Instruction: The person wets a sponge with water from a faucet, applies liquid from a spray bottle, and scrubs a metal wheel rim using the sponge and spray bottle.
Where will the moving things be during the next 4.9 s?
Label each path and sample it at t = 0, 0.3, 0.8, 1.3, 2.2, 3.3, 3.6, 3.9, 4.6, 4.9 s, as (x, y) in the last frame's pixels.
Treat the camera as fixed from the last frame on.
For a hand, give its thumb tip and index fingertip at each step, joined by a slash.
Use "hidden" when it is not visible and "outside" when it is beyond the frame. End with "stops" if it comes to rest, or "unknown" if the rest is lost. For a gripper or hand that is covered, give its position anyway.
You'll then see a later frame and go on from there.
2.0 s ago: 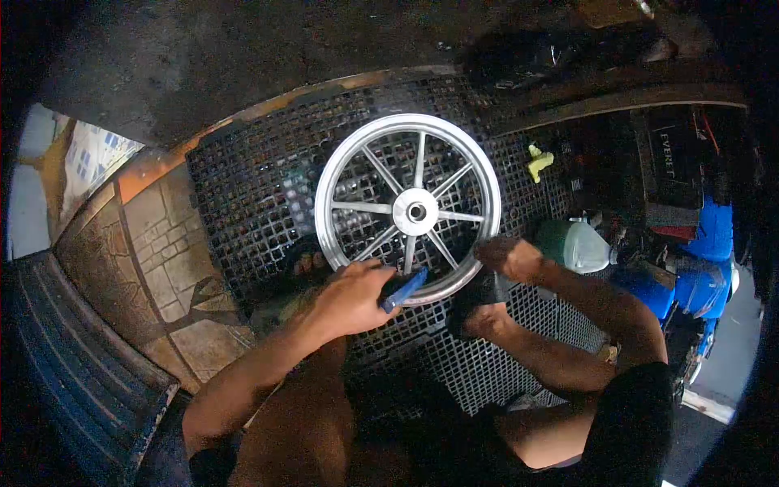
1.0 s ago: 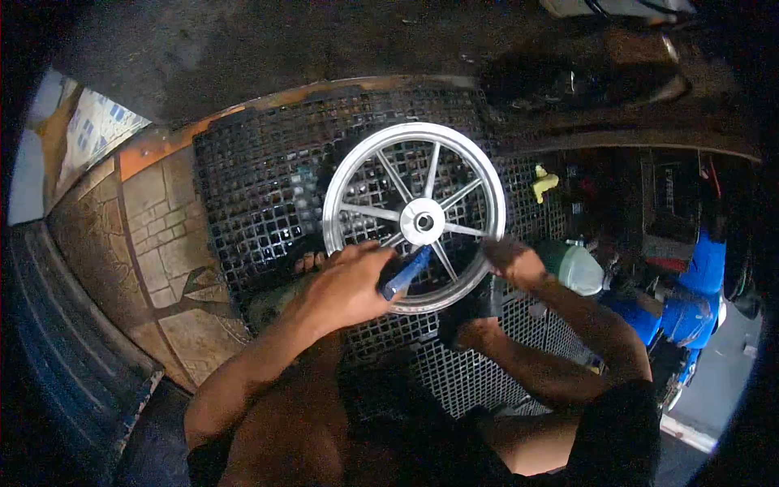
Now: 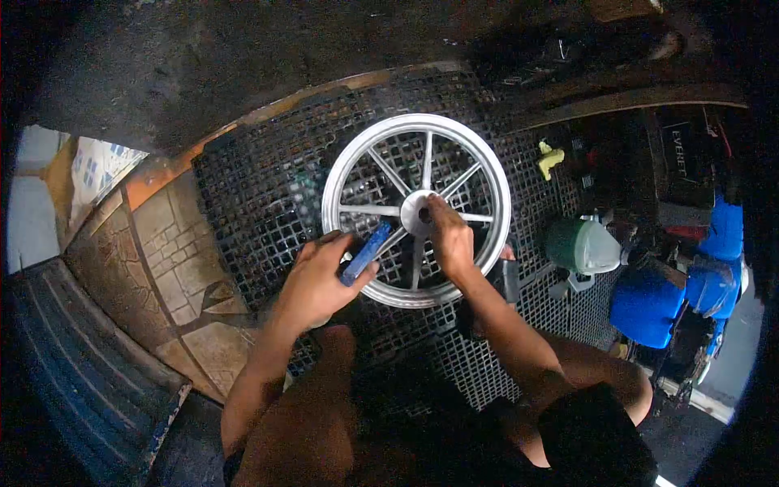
spray bottle with blue trigger: (341, 280) (336, 283) (335, 282) (326, 282) (325, 283) (345, 261) (348, 250) (354, 253) (303, 289) (307, 290)
small dark scouring pad: (432, 201) (447, 187) (416, 200) (439, 182) (403, 225) (428, 142) (475, 155) (458, 143) (489, 166) (496, 183)
left hand: (373, 267)/(355, 247) (372, 267)/(352, 243) (372, 270)/(353, 244) (365, 266)/(349, 242) (360, 268)/(345, 248) (376, 247)/(351, 226) (379, 237)/(357, 213) (379, 241)/(358, 211) (403, 270)/(398, 241) (408, 280)/(403, 253)
right hand: (447, 228)/(436, 201) (456, 215)/(444, 187) (434, 221)/(413, 205) (447, 210)/(438, 190) (418, 250)/(404, 232) (455, 161)/(435, 151) (494, 167)/(475, 158) (479, 154)/(461, 147) (503, 185)/(487, 175) (504, 198)/(496, 188)

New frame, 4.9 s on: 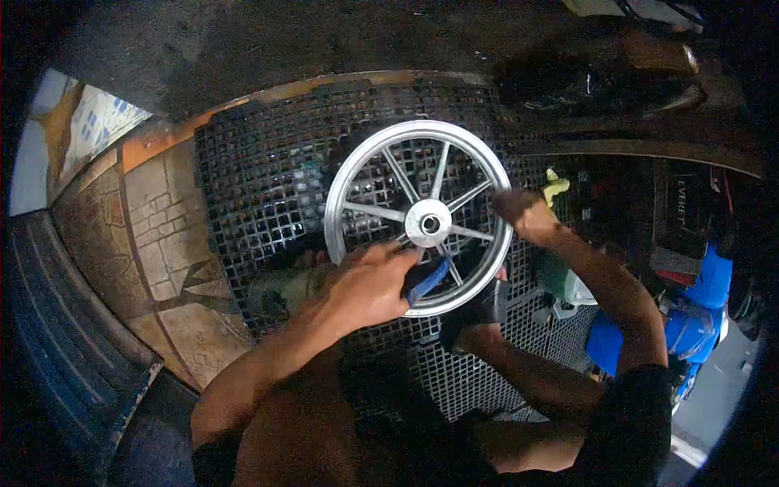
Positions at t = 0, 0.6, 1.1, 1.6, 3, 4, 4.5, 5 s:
spray bottle with blue trigger: (304, 287) (312, 290) (352, 258) (337, 254) (294, 258) (348, 282) (358, 285) (353, 289)
small dark scouring pad: (503, 203) (481, 287) (470, 145) (432, 152) (344, 174) (430, 201) (437, 252) (435, 178)
left hand: (411, 291)/(409, 263) (408, 311)/(416, 277) (380, 246)/(356, 228) (364, 242)/(338, 221) (318, 245)/(297, 229) (370, 281)/(354, 260) (375, 284)/(365, 259) (377, 284)/(361, 256)
right hand: (508, 219)/(502, 208) (494, 292)/(483, 281) (469, 169)/(476, 139) (425, 169)/(428, 142) (343, 207)/(342, 173) (434, 223)/(427, 199) (446, 269)/(440, 248) (450, 199)/(432, 180)

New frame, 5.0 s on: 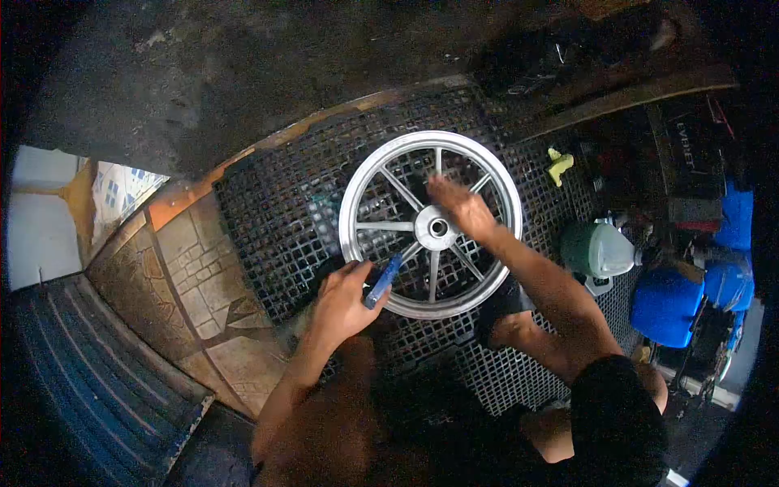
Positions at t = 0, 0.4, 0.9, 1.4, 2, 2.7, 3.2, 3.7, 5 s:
spray bottle with blue trigger: (369, 298) (375, 291) (371, 287) (399, 297) (396, 301) (319, 324) (309, 327) (336, 296) (363, 290)
small dark scouring pad: (433, 184) (439, 165) (457, 171) (483, 221) (476, 254) (440, 304) (424, 283) (368, 230) (442, 224)
left hand: (389, 290)/(372, 268) (396, 279)/(375, 254) (402, 277)/(382, 258) (417, 295)/(408, 269) (415, 301)/(404, 276) (402, 308)/(394, 284) (383, 294)/(366, 278) (354, 286)/(335, 275) (372, 288)/(357, 268)
right hand: (452, 201)/(430, 186) (455, 193)/(439, 167) (461, 180)/(456, 165) (489, 239)/(479, 219) (479, 269)/(471, 244) (450, 311)/(435, 297) (439, 296)/(433, 290) (373, 247)/(365, 226) (441, 238)/(441, 225)

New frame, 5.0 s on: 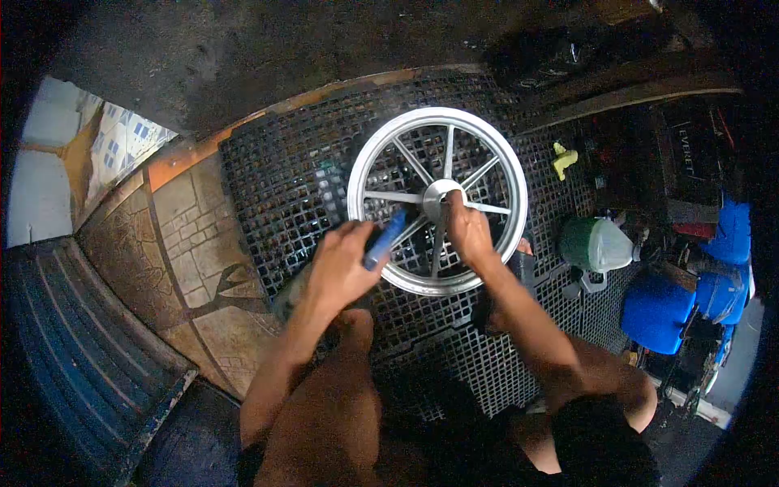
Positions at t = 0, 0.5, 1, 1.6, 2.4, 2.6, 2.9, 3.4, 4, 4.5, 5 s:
silver spoked wheel rim: (441, 201) (441, 201) (442, 201) (448, 199) (464, 209) (468, 209) (467, 210) (493, 202) (460, 128) (454, 218) (426, 184)
spray bottle with blue trigger: (368, 259) (277, 166) (272, 160) stops
small dark scouring pad: (453, 197) (453, 197) (455, 195) (458, 186) (480, 207) (480, 214) (514, 193) (615, 236) hidden hidden hidden
left hand: (384, 249)/(369, 228) (287, 131)/(250, 112) (419, 293)/(424, 281) (432, 276)/(441, 259) (427, 302)/(447, 288) (421, 286)/(436, 279) (426, 284)/(440, 281) (502, 269)/(511, 253) (549, 75)/(517, 74) (450, 316)/(461, 300) (423, 281)/(436, 271)
right hand: (451, 212)/(451, 199) (452, 207)/(454, 196) (459, 214)/(457, 200) (460, 206)/(461, 190) (480, 220)/(482, 205) (491, 230)/(482, 217) (529, 209)/(516, 198) (619, 244)/(620, 233) (560, 241)/(568, 226) (561, 171)/(571, 155) (573, 173)/(575, 161)

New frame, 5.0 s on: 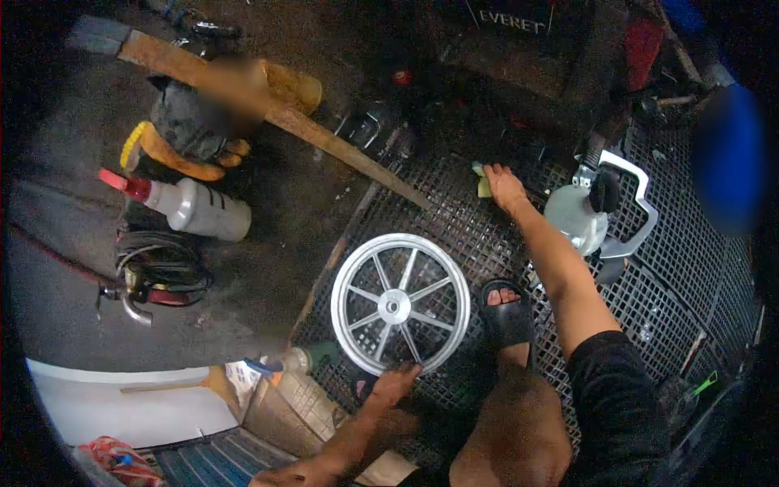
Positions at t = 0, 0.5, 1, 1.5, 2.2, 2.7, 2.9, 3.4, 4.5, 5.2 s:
spray bottle with blue trigger: (296, 360) (296, 360) (296, 360) (296, 360) (295, 353) (315, 366) (303, 386) (356, 378) stops
yellow sponge: (483, 181) (443, 220) (287, 329) (223, 342) (327, 317) (347, 312) (348, 319) (347, 324) (346, 258) (334, 279)
left hand: (407, 380)/(416, 368) (416, 327)/(396, 302) (321, 368)/(263, 315) (203, 356)/(226, 340) (261, 353)/(245, 351) (281, 398)/(277, 385) (251, 393)/(250, 382) (334, 364)/(332, 354) (323, 356)/(319, 352) (325, 357)/(323, 352)
right hand: (494, 183)/(488, 170) (460, 228)/(461, 225) (302, 327)/(294, 307) (229, 354)/(211, 320) (323, 321)/(325, 298) (346, 318)/(344, 301) (348, 324)/(346, 305) (346, 326)/(344, 313) (348, 267)/(345, 254) (342, 287)/(326, 270)

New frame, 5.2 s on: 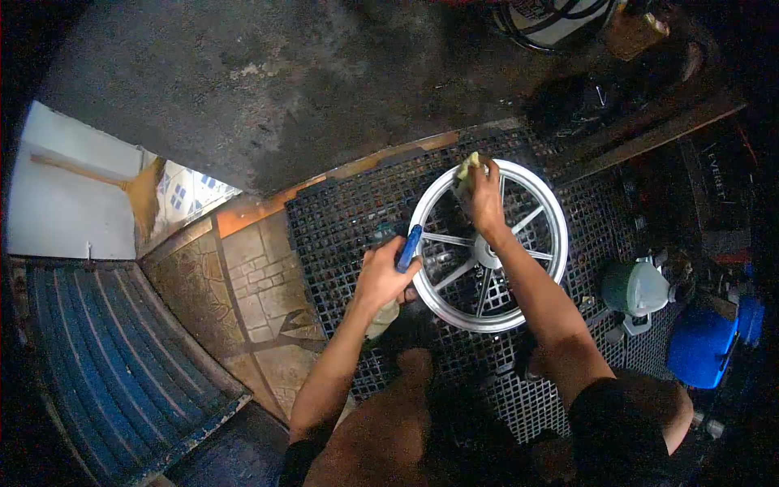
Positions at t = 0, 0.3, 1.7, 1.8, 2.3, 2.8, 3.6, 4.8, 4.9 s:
spray bottle with blue trigger: (387, 300) (387, 299) (369, 321) (368, 324) (365, 337) (362, 339) (392, 327) (435, 303) (436, 301)
yellow sponge: (467, 172) (468, 167) (423, 234) (427, 220) (423, 278) (466, 318) (529, 304) (550, 211) (539, 188)
left hand: (422, 259)/(406, 248) (421, 257)/(403, 239) (407, 284)/(396, 281) (406, 291)/(395, 289) (407, 319)/(399, 309) (421, 341)/(416, 327) (472, 324)/(466, 311) (455, 298)/(445, 273) (454, 295)/(442, 275)
right hand: (470, 187)/(474, 158) (476, 191)/(462, 164) (423, 235)/(423, 220) (427, 232)/(427, 218) (431, 292)/(427, 274) (476, 324)/(472, 316) (537, 301)/(539, 294) (551, 213)/(552, 206) (543, 193)/(542, 184)

